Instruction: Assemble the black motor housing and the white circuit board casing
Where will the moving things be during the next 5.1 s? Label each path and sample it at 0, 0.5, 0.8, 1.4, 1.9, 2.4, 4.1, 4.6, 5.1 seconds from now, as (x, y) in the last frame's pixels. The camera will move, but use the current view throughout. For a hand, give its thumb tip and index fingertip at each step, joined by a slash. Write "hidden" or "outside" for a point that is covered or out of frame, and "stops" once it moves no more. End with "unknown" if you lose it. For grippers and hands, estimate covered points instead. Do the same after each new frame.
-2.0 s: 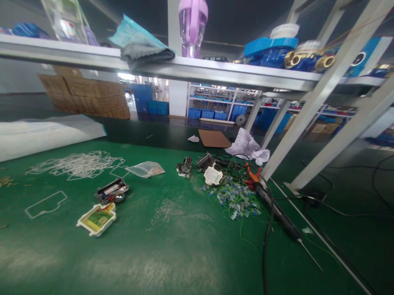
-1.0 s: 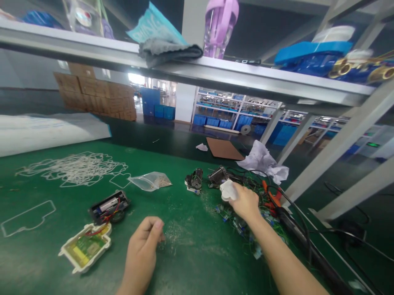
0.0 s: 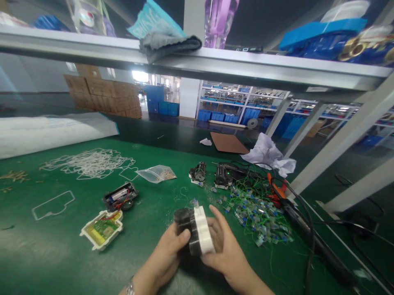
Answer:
black motor housing: (187, 229) (201, 247) (205, 251) (207, 258) (183, 231) (194, 254) (201, 241) (198, 243) (194, 244)
white circuit board casing: (203, 230) (216, 248) (219, 262) (209, 241) (194, 223) (206, 262) hidden hidden hidden
black electric screwdriver: (314, 242) (314, 242) (314, 242) (314, 242) (307, 232) (300, 223) hidden hidden (240, 220)
green wire seal with blue tag: (195, 203) (216, 227) (221, 229) (251, 206) hidden hidden hidden hidden hidden
left hand: (191, 229)/(198, 215) (207, 255)/(208, 230) (210, 254)/(209, 235) (210, 273)/(215, 245) (186, 216)/(191, 212) (198, 259)/(201, 235) (196, 254)/(201, 230) (194, 260)/(202, 229) (189, 251)/(200, 227)
right hand: (204, 257)/(212, 207) (218, 230)/(210, 212) (213, 228)/(213, 230) (243, 201)/(243, 205) (257, 182)/(265, 170) (297, 227)/(294, 215) unknown

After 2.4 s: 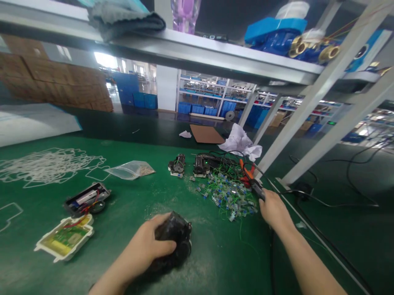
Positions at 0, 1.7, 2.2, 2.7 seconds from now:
black motor housing: (172, 239) (179, 227) (176, 228) (172, 230)
black electric screwdriver: (263, 197) hidden hidden (173, 207)
left hand: (175, 243)/(179, 222) (174, 239)/(179, 217) (172, 244)/(179, 215) (166, 237)/(177, 214)

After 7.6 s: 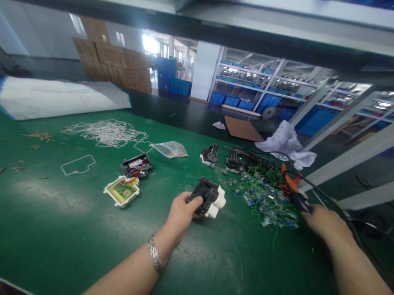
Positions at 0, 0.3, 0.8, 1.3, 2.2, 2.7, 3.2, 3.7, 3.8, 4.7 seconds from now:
black motor housing: (203, 197) (207, 195) (198, 192) (194, 188) (199, 201) (203, 202) (206, 206) (210, 206) stops
white circuit board casing: (216, 202) (219, 198) (227, 201) (228, 202) (203, 230) (204, 230) (206, 238) stops
black electric screwdriver: hidden (325, 232) (325, 232) (325, 232) (325, 232) (316, 218) (373, 194) (301, 190) (298, 189) (300, 174)
left hand: (203, 196)/(200, 198) (206, 200)/(203, 193) (201, 193)/(199, 191) (191, 187)/(190, 187) (191, 189)/(201, 197) (189, 187)/(200, 197) (197, 193)/(202, 197) (203, 204)/(209, 199) (204, 205)/(209, 200) (212, 224)/(208, 195)

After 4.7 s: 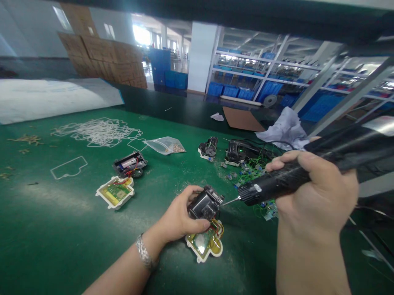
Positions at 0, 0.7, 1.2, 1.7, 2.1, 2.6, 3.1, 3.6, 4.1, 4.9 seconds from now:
black motor housing: (205, 206) (189, 185) (179, 181) (183, 180) (182, 182) stops
white circuit board casing: (205, 242) (199, 218) (197, 205) (197, 205) (197, 205) (201, 203) (199, 203) (198, 203) (201, 201) (218, 191)
black electric screwdriver: (311, 166) (270, 168) (296, 190) (307, 199) (325, 228) stops
translucent white gasket: hidden (234, 238) (221, 218) (212, 204) (212, 204) (208, 216) (204, 221) (204, 221) (205, 223) (200, 207)
left hand: (210, 224)/(206, 192) (192, 189)/(184, 176) (185, 185)/(178, 176) (186, 191)/(189, 186) (179, 191)/(186, 192) (197, 221)/(201, 213) (193, 218)/(192, 223) (188, 211)/(186, 219) (196, 219)/(194, 225) (193, 209)/(188, 214)
right hand: (299, 157)/(314, 151) (248, 174)/(253, 163) unknown

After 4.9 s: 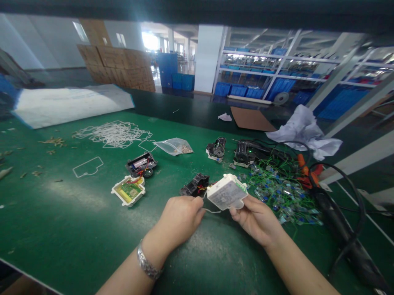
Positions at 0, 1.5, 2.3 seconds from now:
translucent white gasket: (209, 207) (188, 185) (172, 195)
left hand: (202, 210)/(197, 214) (185, 189)/(184, 198) (166, 166)/(163, 174)
right hand: (238, 197)/(233, 192) (242, 196)/(240, 192) (241, 189)/(240, 198)

